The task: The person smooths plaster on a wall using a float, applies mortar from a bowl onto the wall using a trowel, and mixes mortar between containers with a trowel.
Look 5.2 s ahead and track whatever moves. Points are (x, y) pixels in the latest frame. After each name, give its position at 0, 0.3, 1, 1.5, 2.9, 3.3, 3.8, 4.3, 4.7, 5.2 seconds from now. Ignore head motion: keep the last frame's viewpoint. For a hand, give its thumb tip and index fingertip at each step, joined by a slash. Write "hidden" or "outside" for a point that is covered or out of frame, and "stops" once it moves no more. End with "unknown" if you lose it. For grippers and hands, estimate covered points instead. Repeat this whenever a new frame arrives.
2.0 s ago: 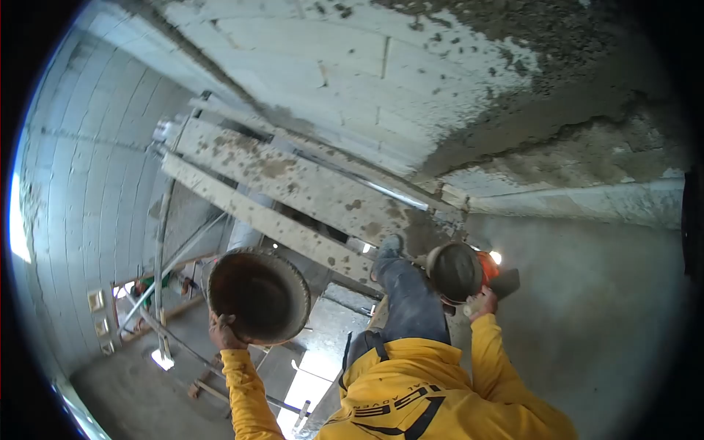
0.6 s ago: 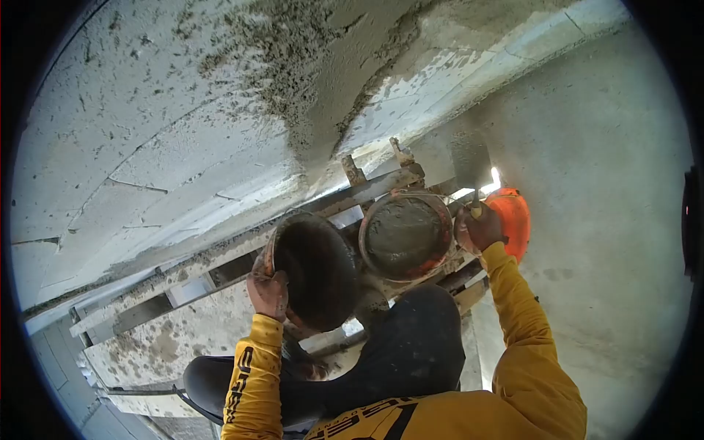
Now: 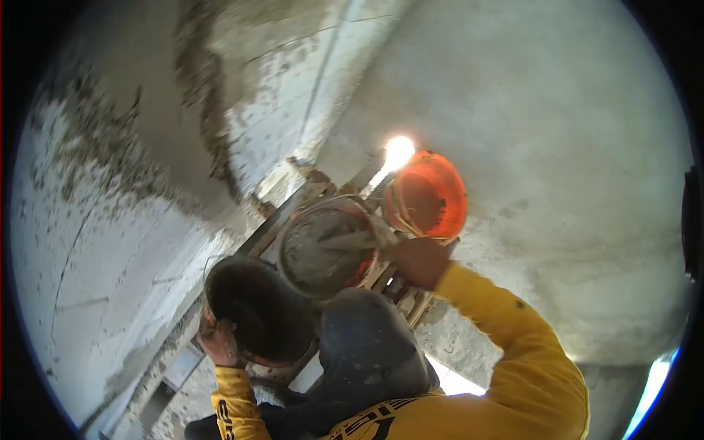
black bucket: (259, 311) (262, 311) (260, 312) (255, 311) (245, 313) (243, 318) (242, 314) (245, 313) (234, 316) (237, 318)
wooden-handled trowel: (357, 242) (373, 266) stops
small translucent plastic cup: hidden hidden (419, 207) (392, 203) (414, 190) (420, 187) (428, 183) (266, 299) (206, 315) (267, 242)
left hand: (224, 320)/(227, 317) (228, 324)/(226, 308) (226, 325)/(217, 302) (223, 316)/(224, 311) (205, 318)/(212, 317) (208, 324)/(205, 313) (209, 319)/(207, 306) (209, 316)/(212, 313) (201, 318)/(205, 317) (199, 320)/(205, 317)
right hand: (401, 269)/(393, 255) (396, 222)/(400, 221) (428, 204)/(429, 205) (407, 192)/(404, 190) (424, 178)/(425, 176) (413, 208)/(412, 205) (447, 177)/(438, 170) (269, 287)/(253, 279) (228, 350)/(205, 342) (272, 221)/(269, 215)

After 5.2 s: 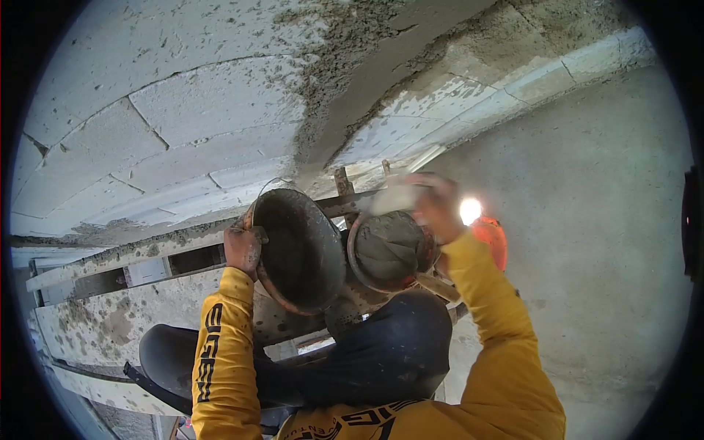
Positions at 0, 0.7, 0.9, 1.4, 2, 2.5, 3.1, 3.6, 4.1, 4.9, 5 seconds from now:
black bucket: (296, 251) (312, 259) (317, 260) (307, 259) (306, 255) (306, 255) (305, 255) (298, 261) stops
wooden-handled trowel: (425, 282) (425, 282) (417, 278) (421, 264) (396, 268) (393, 274) (401, 264) (319, 255) (436, 223) (394, 260) (395, 268)
left hand: (257, 229)/(264, 230) (279, 246)/(283, 236) (284, 246)/(291, 229) (277, 245)/(283, 224) (276, 240)/(278, 222) (275, 242)/(278, 229) (275, 240)/(278, 228) (269, 242)/(271, 227) (265, 247)/(270, 228) (269, 242)/(275, 235) (267, 243)/(274, 235)
right hand: (416, 186)/(407, 182) (455, 271)/(458, 258) (424, 285)/(427, 275) (432, 279)/(432, 269) (398, 271)/(407, 278) (408, 282)/(410, 290) (425, 277)/(418, 280) (339, 266)/(348, 262) (470, 245)/(471, 234) (400, 267)/(408, 269) (401, 271)/(410, 276)

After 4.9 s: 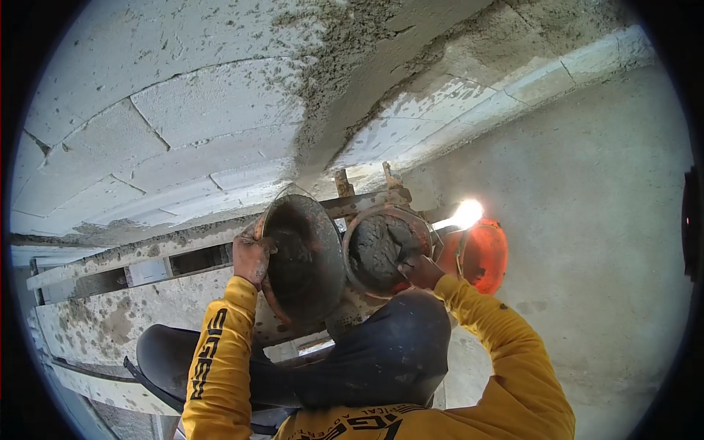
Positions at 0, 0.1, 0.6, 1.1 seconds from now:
wooden-handled trowel: (394, 262) (394, 269) (399, 260) (317, 263)
right hand: (399, 268)/(407, 270) (401, 272)/(409, 278) (424, 275)/(422, 275) (350, 265)/(358, 262)

